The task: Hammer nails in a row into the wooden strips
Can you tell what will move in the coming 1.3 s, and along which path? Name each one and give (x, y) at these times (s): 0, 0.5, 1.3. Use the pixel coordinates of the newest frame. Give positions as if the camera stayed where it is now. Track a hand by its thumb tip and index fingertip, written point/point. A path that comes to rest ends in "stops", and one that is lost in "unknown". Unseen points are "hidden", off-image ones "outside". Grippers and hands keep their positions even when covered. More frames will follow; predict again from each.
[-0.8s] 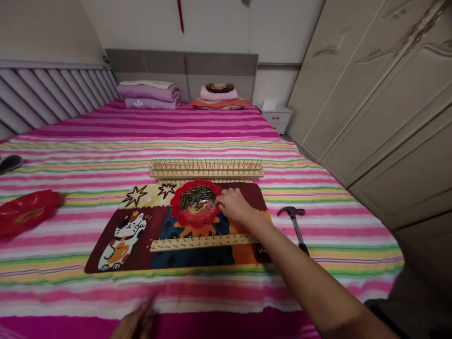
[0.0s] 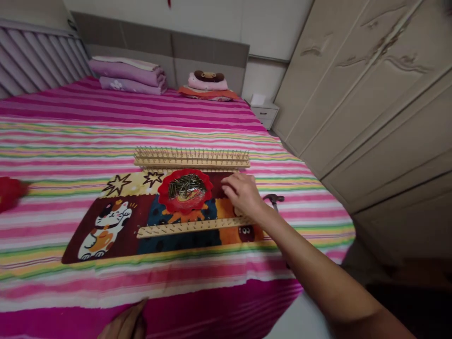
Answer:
narrow wooden strip studded with nails: (196, 226) (204, 225) (188, 246)
right hand: (227, 188)/(222, 186) (268, 224)/(265, 220) (260, 276)/(254, 272)

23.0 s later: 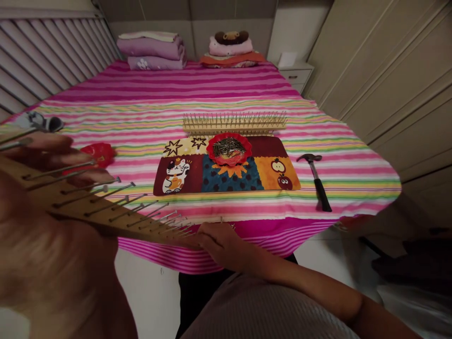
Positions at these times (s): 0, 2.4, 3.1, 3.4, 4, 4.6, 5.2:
narrow wooden strip studded with nails: (117, 217) (183, 220) (181, 222) (174, 230) (181, 224) (182, 224) (180, 228)
right hand: (199, 235)/(204, 249) (206, 240)/(215, 250) (206, 241)/(214, 251) (210, 222)/(214, 228) (203, 242)/(211, 250) (206, 241)/(214, 249) (213, 227)/(214, 233)

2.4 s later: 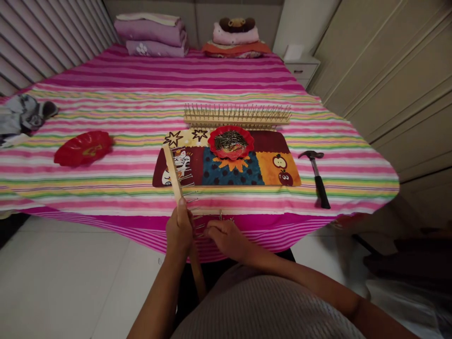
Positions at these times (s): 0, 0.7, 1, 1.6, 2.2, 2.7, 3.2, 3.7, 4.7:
narrow wooden strip studded with nails: (183, 211) (181, 213) (173, 221) (180, 215) (182, 215) (180, 219) (187, 215) stops
right hand: (206, 231)/(215, 241) (206, 233)/(214, 243) (210, 214)/(214, 221) (203, 233)/(210, 242) (206, 232)/(214, 241) (213, 219)/(214, 225) (207, 225)/(210, 235) (208, 225)/(213, 235) (204, 225)/(209, 237)

